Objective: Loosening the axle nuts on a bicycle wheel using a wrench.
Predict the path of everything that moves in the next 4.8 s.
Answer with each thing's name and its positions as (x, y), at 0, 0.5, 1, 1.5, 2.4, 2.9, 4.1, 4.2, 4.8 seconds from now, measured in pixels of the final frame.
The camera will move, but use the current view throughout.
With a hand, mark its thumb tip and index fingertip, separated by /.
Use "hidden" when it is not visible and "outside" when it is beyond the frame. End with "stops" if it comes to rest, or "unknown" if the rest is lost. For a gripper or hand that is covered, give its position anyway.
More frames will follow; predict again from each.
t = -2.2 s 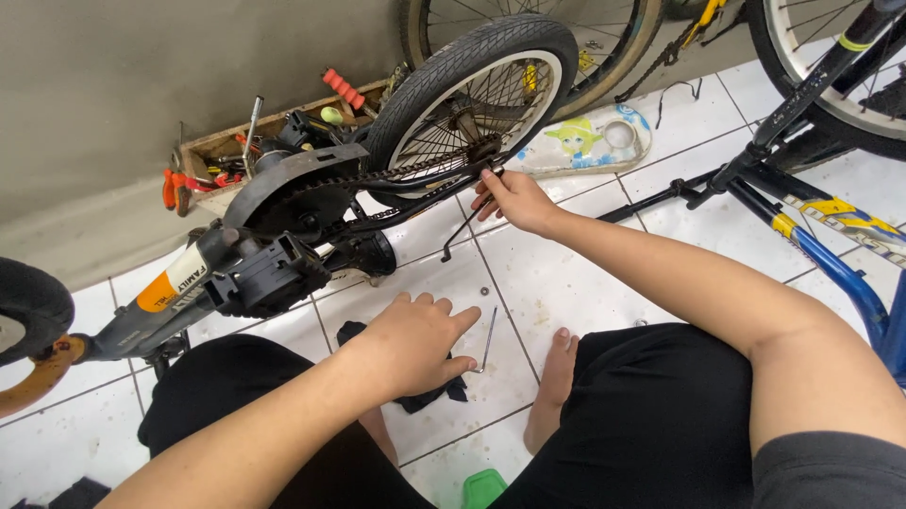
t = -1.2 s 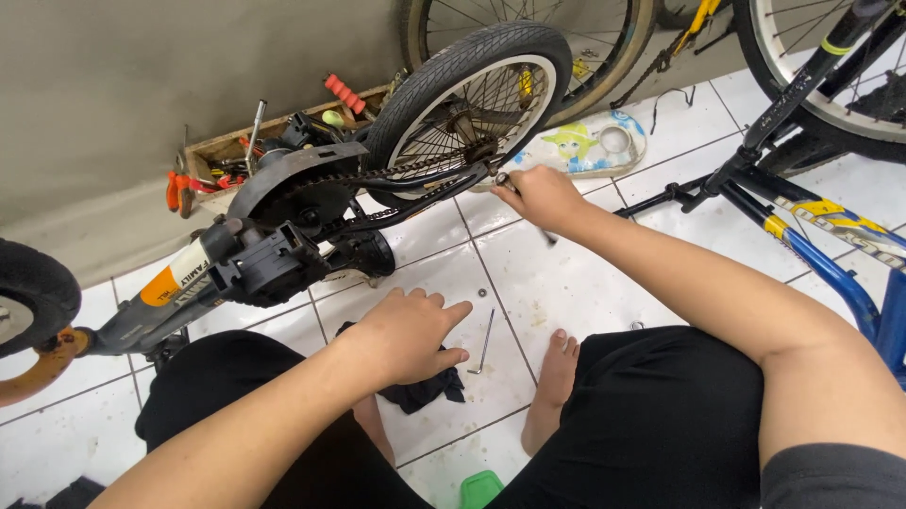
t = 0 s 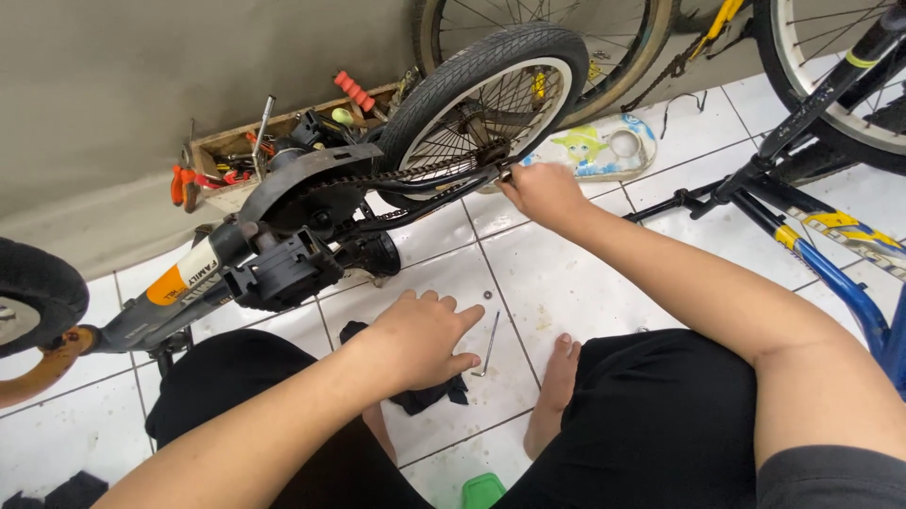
offset ring wrench: (508, 175) (519, 179) (480, 224) (476, 215) (518, 174) (487, 225) (560, 212) (556, 213) (494, 217)
left hand: (472, 357)/(474, 309) (469, 354)/(469, 308) (469, 356)/(471, 309) (469, 359)/(472, 310) (469, 355)/(470, 309) (470, 355)/(471, 309) (463, 324)/(459, 277) (460, 313)/(458, 262) (456, 276)/(446, 274)
right hand: (502, 184)/(523, 184) (515, 189)/(535, 183) (499, 182)/(489, 201) (492, 170)/(481, 192) (515, 183)/(532, 178) (500, 171)/(491, 199) (514, 183)/(544, 192) (512, 179)/(541, 195) (530, 117)/(507, 149)

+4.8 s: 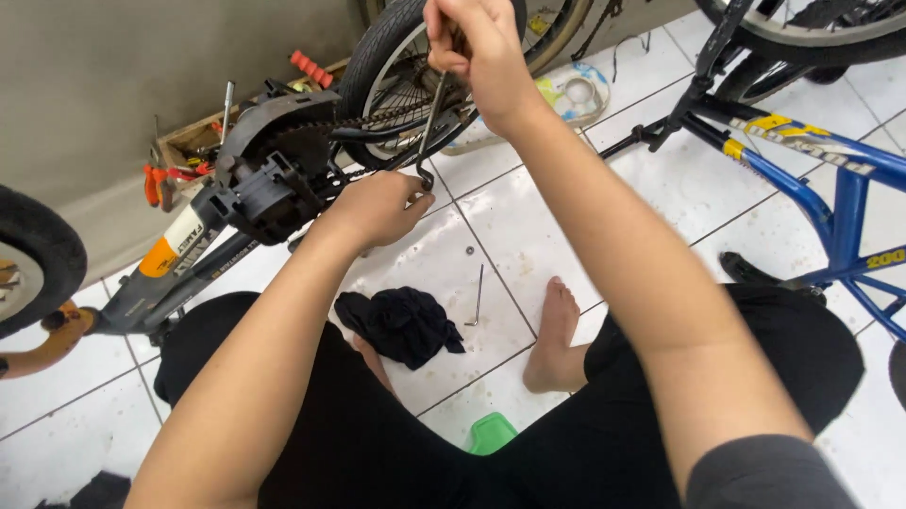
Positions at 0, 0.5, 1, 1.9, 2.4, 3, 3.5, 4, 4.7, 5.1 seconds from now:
offset ring wrench: (435, 107) (457, 178) (447, 193) (437, 175) (431, 167) (467, 120) (428, 164) (423, 164) (463, 117) (465, 149)
left hand: (423, 200)/(416, 205) (431, 258)/(432, 218) (414, 262)/(409, 228) (417, 258)/(415, 227) (418, 260)/(418, 229) (415, 260)/(413, 229) stops
right hand: (448, 0)/(435, 38) (493, 106)/(468, 104) (479, 144)/(458, 145) (473, 126)/(453, 126) (466, 119)/(445, 122) (470, 123)/(460, 124) (467, 133)/(456, 137) (462, 123)/(446, 126) (467, 117)/(456, 118) (484, 127)/(469, 135)

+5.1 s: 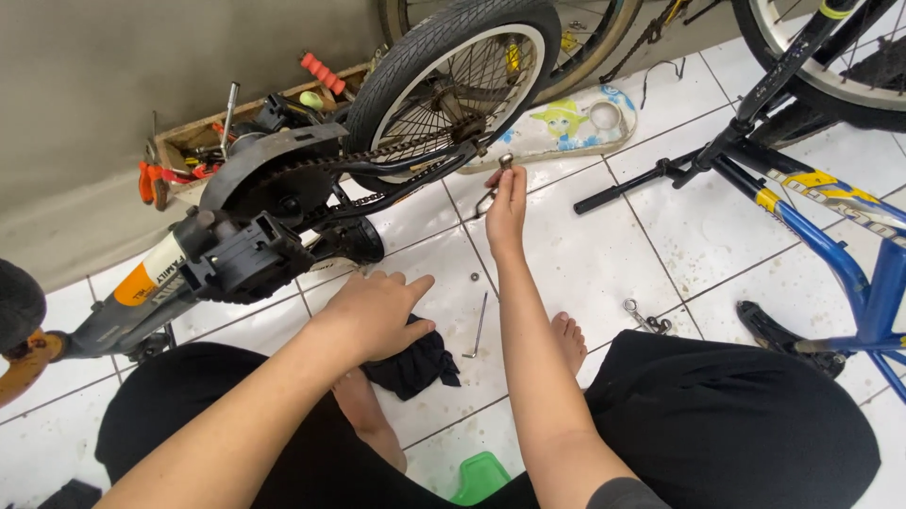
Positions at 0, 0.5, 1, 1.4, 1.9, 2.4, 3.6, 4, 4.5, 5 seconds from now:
offset ring wrench: (488, 192) (435, 202) (430, 196) (428, 191) (457, 203) (490, 192) (441, 215) (435, 213) (467, 208) (489, 170)
left hand: (427, 322)/(425, 282) (424, 321)/(424, 281) (407, 291)/(387, 238) (406, 287)/(379, 231) (412, 304)/(398, 265) (412, 306)/(401, 266) (419, 315)/(409, 273) (424, 320)/(413, 276) stops
right hand: (511, 171)/(494, 177) (492, 170)/(472, 173) (490, 162)/(472, 167) (451, 173)/(435, 172) (459, 191)/(445, 192) (482, 189)/(474, 178) (488, 173)/(467, 174) (487, 168)/(467, 170) (489, 173)/(470, 178) (494, 171)/(482, 184)

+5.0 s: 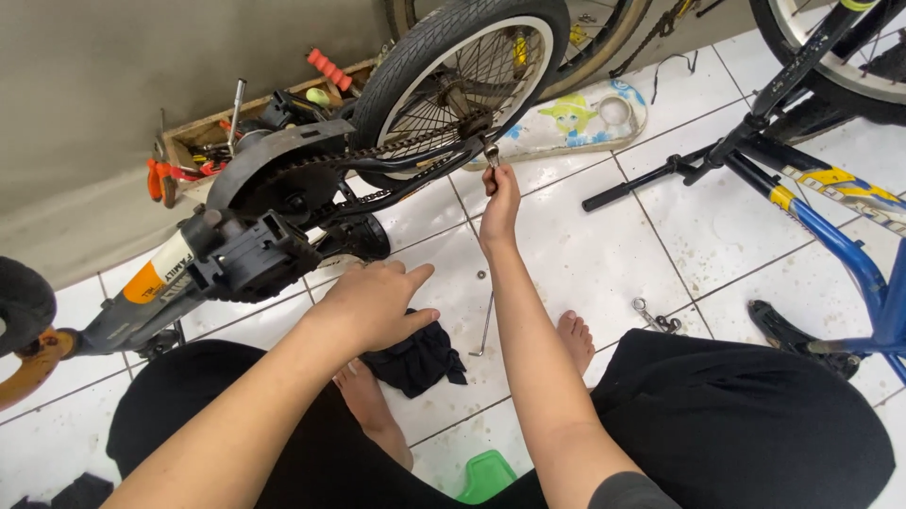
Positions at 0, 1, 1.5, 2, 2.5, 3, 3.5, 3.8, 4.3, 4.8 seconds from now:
offset ring wrench: (494, 165) (544, 160) (453, 214) (453, 208) (477, 196) (498, 165) (538, 147) (537, 137) (497, 187) (448, 204)
right hand: (499, 166)/(487, 180) (512, 151)/(515, 170) (501, 160)/(478, 173) (496, 151)/(473, 162) (489, 154)/(473, 165) (489, 150)/(478, 153) (494, 149)/(491, 154) (497, 148)/(495, 151) (518, 153)/(502, 157) (492, 156)/(470, 157)

